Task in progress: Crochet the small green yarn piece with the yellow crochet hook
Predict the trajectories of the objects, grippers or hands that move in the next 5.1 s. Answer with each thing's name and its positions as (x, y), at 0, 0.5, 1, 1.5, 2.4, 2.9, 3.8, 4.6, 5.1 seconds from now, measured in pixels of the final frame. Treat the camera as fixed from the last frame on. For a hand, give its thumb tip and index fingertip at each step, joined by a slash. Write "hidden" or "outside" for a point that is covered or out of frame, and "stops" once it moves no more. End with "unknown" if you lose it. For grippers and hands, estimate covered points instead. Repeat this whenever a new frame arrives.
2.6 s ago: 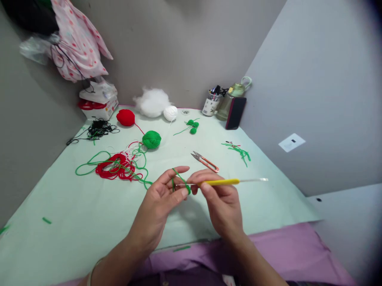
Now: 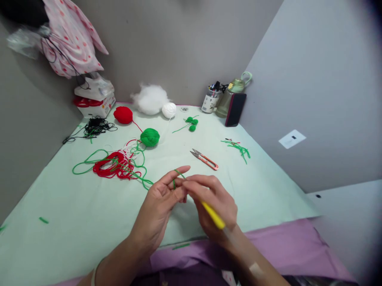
yellow crochet hook: (214, 216) (229, 179) (227, 207) (204, 221) (199, 223) (228, 200) (229, 177) (231, 210) (206, 234)
left hand: (191, 182)/(189, 167) (191, 184)/(189, 168) (187, 181)/(187, 166) (189, 179)/(188, 166) (188, 179)/(185, 165) (193, 185)/(190, 168) (190, 184)/(189, 172) (184, 187)/(187, 175) (190, 184)/(184, 165)
right hand: (192, 192)/(181, 186) (203, 179)/(195, 179) (198, 189)/(187, 185) (192, 192)/(180, 187) (191, 196)/(176, 193) (195, 190)/(186, 184) (209, 176)/(199, 178) (201, 198)/(188, 196) (190, 198)/(177, 194)

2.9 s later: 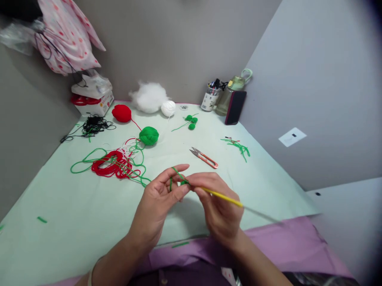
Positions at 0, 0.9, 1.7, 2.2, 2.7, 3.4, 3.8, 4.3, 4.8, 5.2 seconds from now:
yellow crochet hook: (227, 199) (228, 175) (230, 208) (205, 232) (226, 184) (218, 169) (220, 183) (206, 211) (218, 179) (227, 172)
small green crochet piece: (186, 184) (186, 183) (182, 185) (183, 185) (186, 187) (185, 188) (181, 188) (173, 187) (178, 188) (180, 189)
left hand: (192, 183)/(189, 167) (189, 183)/(188, 170) (183, 185)/(186, 173) (188, 183)/(183, 164) (191, 185)/(190, 170) (192, 186)/(192, 173) (185, 181)/(183, 170) (181, 180)/(175, 160) (186, 187)/(181, 168) (183, 185)/(181, 172)
right hand: (194, 189)/(184, 183) (208, 175)/(198, 176) (200, 196)/(187, 195) (189, 197)/(176, 193) (202, 180)/(194, 183) (210, 170)/(202, 178) (195, 182)/(184, 182) (187, 186)/(175, 187) (193, 177)/(183, 179) (210, 174)/(199, 180)

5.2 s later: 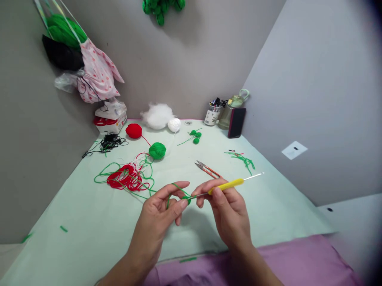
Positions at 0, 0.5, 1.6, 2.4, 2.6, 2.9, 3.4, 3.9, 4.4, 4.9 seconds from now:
yellow crochet hook: (227, 185) (228, 227) (226, 198) (235, 208) (212, 240) (229, 205) (233, 194) (229, 188) (210, 237) (230, 206)
left hand: (189, 197)/(187, 185) (188, 197)/(188, 186) (196, 196)/(194, 184) (193, 198)/(190, 184) (194, 194)/(191, 179) (199, 198)/(196, 186) (193, 193)/(191, 184) (193, 197)/(193, 187) (196, 197)/(190, 181) (198, 197)/(194, 182)
right hand: (213, 187)/(203, 192) (201, 210)/(189, 207) (204, 194)/(196, 196) (210, 204)/(197, 201) (199, 210)/(188, 204) (204, 198)/(196, 198) (212, 192)/(202, 195) (214, 188)/(205, 192) (196, 211)/(184, 204) (203, 200)/(194, 197)

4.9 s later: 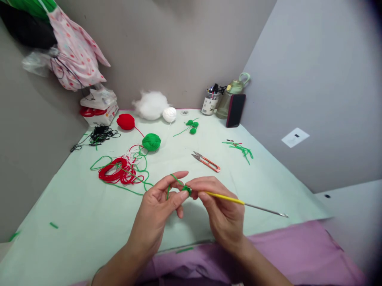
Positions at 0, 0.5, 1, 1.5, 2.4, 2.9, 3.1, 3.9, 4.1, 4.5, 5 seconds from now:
yellow crochet hook: (227, 199) (226, 190) (228, 176) (235, 182) (236, 186) (236, 193) (230, 187) (234, 186) (231, 182) (231, 180) (226, 180)
left hand: (192, 189)/(189, 174) (195, 189)/(191, 176) (190, 191)/(192, 177) (191, 189)/(190, 185) (191, 190)/(186, 192) (189, 192)/(184, 197) (194, 195)/(190, 187) (190, 186)/(188, 171) (192, 188)/(188, 170) (187, 189)/(188, 172) (191, 191)/(188, 174)
right hand: (198, 192)/(188, 189) (202, 186)/(192, 187) (216, 177)/(209, 183) (219, 181)/(210, 186) (216, 186)/(206, 189) (210, 191)/(200, 195) (209, 189)/(199, 194) (213, 184)/(205, 186) (213, 182)/(205, 184) (218, 179)/(210, 184) (212, 180)/(202, 186)

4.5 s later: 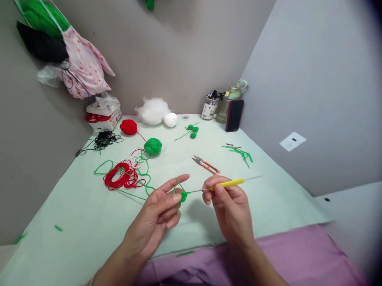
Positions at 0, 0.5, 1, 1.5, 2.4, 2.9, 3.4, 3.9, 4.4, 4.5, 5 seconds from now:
yellow crochet hook: (229, 184) (224, 183) (232, 206) (236, 197) (228, 191) (231, 187) (230, 208) (210, 229) (226, 191) (225, 185) (231, 219)
small green crochet piece: (183, 196) (191, 199) (188, 198) (185, 194) (191, 194) (189, 198) (185, 194) (188, 192) (190, 195) (190, 196) (188, 197)
right hand: (216, 183)/(209, 187) (211, 183)/(201, 189) (207, 201)/(194, 200) (211, 193)/(201, 193) (204, 189)/(195, 190) (211, 189)/(200, 191) (205, 199)/(193, 195) (196, 205)/(186, 196) (205, 189)/(195, 189) (210, 186)/(198, 189) (206, 208)/(193, 202)

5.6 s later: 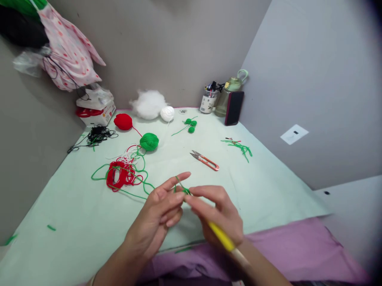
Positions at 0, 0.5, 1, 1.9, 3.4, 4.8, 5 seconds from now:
yellow crochet hook: (220, 234) (211, 229) (227, 192) (228, 189) (224, 184) (228, 195) (212, 228)
left hand: (188, 187)/(189, 173) (193, 188)/(191, 174) (189, 189)/(187, 173) (192, 192)/(192, 182) (193, 192)/(189, 174) (192, 191)/(190, 178) (193, 189)/(189, 174)
right hand: (196, 205)/(184, 199) (193, 201)/(182, 194) (201, 190)/(191, 189) (207, 188)/(200, 188) (205, 184)/(196, 186) (204, 190)/(195, 190) (195, 201)/(183, 196)

